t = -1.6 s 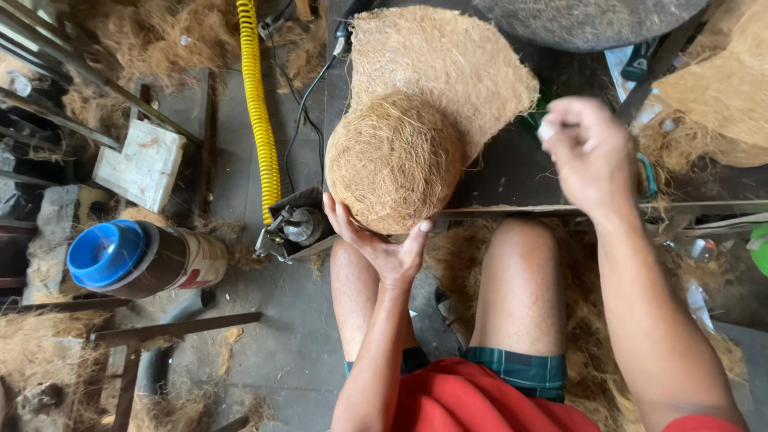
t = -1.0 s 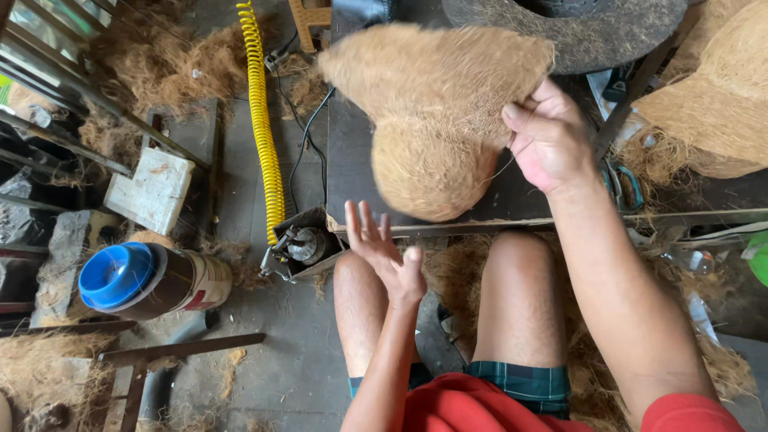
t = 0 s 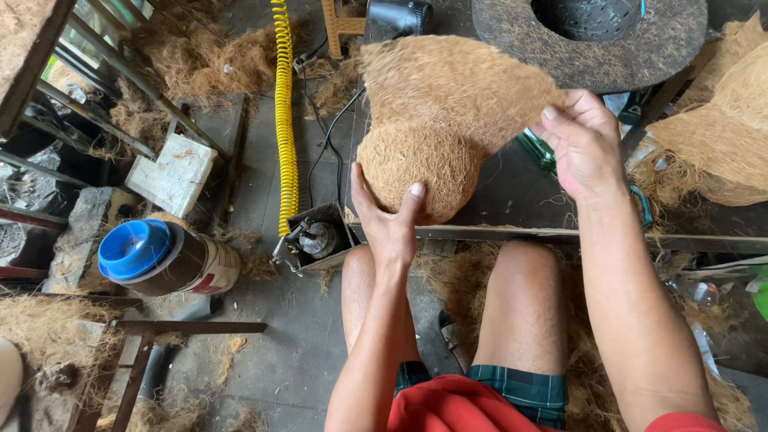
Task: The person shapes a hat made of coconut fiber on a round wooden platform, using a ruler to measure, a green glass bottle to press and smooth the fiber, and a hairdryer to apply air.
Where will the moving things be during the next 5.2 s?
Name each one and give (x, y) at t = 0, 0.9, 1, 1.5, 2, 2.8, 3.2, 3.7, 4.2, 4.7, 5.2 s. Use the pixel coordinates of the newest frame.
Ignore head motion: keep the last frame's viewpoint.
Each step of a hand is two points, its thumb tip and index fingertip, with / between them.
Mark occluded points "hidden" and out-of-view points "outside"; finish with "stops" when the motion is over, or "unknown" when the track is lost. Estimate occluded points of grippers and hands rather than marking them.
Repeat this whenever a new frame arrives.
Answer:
coconut fiber hat with partial brim: (437, 126) (451, 149) (448, 149) (460, 148) (462, 148) (465, 152) (462, 133) (481, 112) (454, 170) stops
left hand: (419, 187)/(352, 164) (457, 188)/(401, 124) (460, 191)/(409, 122) (468, 194)/(423, 121) (475, 199)/(437, 121) (479, 212)/(452, 127) (480, 202)/(447, 120) (423, 177)/(405, 151) (405, 209)/(394, 193) (402, 197)/(395, 181) (402, 169)/(396, 164)
right hand: (542, 110)/(551, 101) (495, 99)/(492, 90) (497, 114)/(497, 93) (514, 112)/(509, 103) (505, 115)/(509, 112) (515, 118)/(494, 108) (515, 103)/(519, 113) (550, 102)/(554, 113) (517, 169)/(510, 158) (518, 194)/(513, 181) (512, 194)/(511, 182)

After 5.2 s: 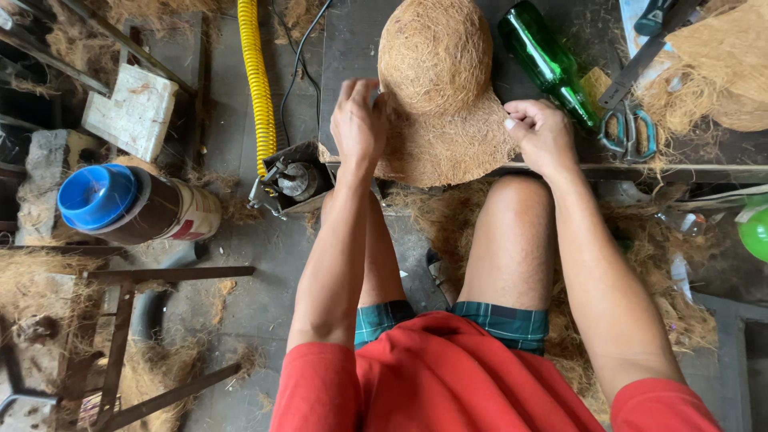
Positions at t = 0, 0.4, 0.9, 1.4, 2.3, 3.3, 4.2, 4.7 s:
coconut fiber hat with partial brim: (440, 96) (443, 101) (445, 100) (447, 110) (456, 59) outside outside outside
left hand: (385, 96)/(377, 90) (355, 96)/(356, 97) (400, 125)/(386, 112) (393, 127)/(383, 112) (376, 44)/outside (479, 49)/outside (530, 74)/outside (552, 93)/(409, 0)
right hand: (509, 123)/(509, 109) (510, 124)/(511, 109) (533, 116)/(524, 106) (513, 134)/(512, 115) (504, 145)/(500, 142) outside outside outside

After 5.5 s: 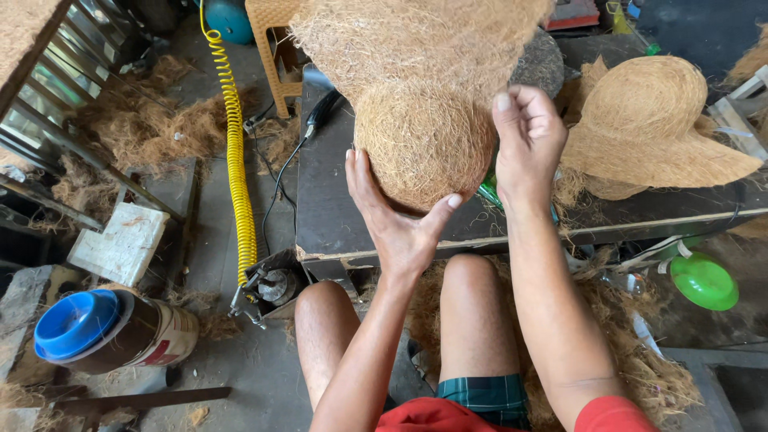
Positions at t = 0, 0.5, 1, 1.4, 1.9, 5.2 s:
coconut fiber hat with partial brim: (422, 98) (423, 102) (417, 107) (421, 110) (427, 111) (460, 167)
left hand: (456, 198)/(357, 153) (455, 208)/(364, 160) (450, 213)/(359, 168) (453, 216)/(362, 170) (455, 219)/(367, 173) (405, 250)/(432, 205)
right hand: (504, 95)/(503, 99) (505, 90)/(517, 111) (546, 67)/(552, 56) (542, 64)/(545, 56) (546, 68)/(548, 66) (543, 75)/(534, 69)

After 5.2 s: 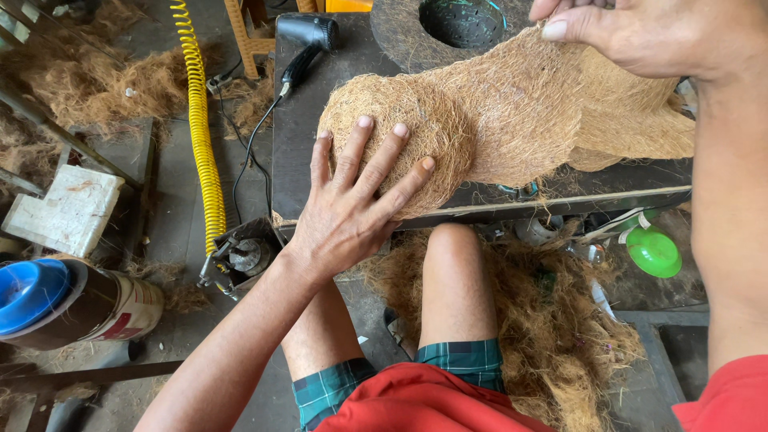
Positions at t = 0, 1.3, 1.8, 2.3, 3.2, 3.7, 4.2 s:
coconut fiber hat with partial brim: (456, 126) (452, 128) (445, 128) (422, 121) (371, 86) (368, 101) (368, 105)
left hand: (395, 213)/(429, 164) (399, 209)/(426, 161) (395, 202)/(424, 163) (389, 185)/(436, 167) (376, 142)/(282, 99) (389, 143)/(281, 101) (379, 159)/(280, 101)
right hand: (547, 28)/(537, 22) (515, 57)/(591, 47) (510, 47)/(508, 45) (459, 85)/(451, 32) (430, 118)/(433, 97) (426, 114)/(425, 106) (431, 133)/(436, 115)

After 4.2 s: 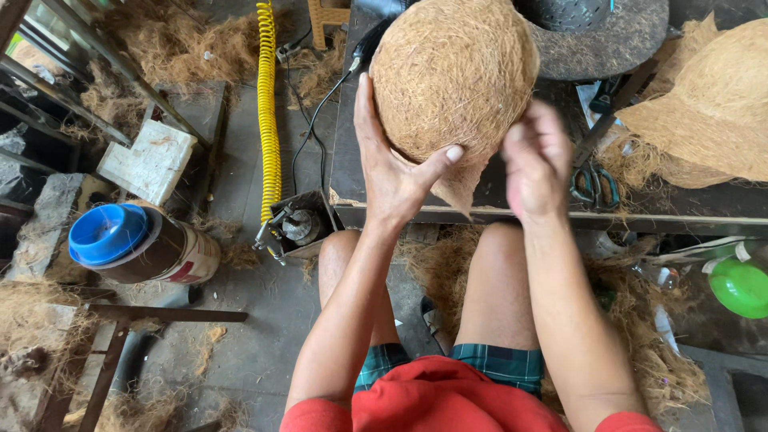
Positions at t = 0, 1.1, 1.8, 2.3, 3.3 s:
coconut fiber hat with partial brim: (454, 90) (450, 112) (463, 117) (438, 110) (499, 108)
left hand: (457, 151)/(360, 78) (471, 156)/(381, 62) (476, 155)/(389, 65) (453, 156)/(357, 95) (507, 168)/(419, 104)
right hand: (516, 127)/(524, 106) (517, 69)/(503, 67) (533, 65)/(543, 49) (566, 113)/(566, 98) (594, 177)/(615, 158)

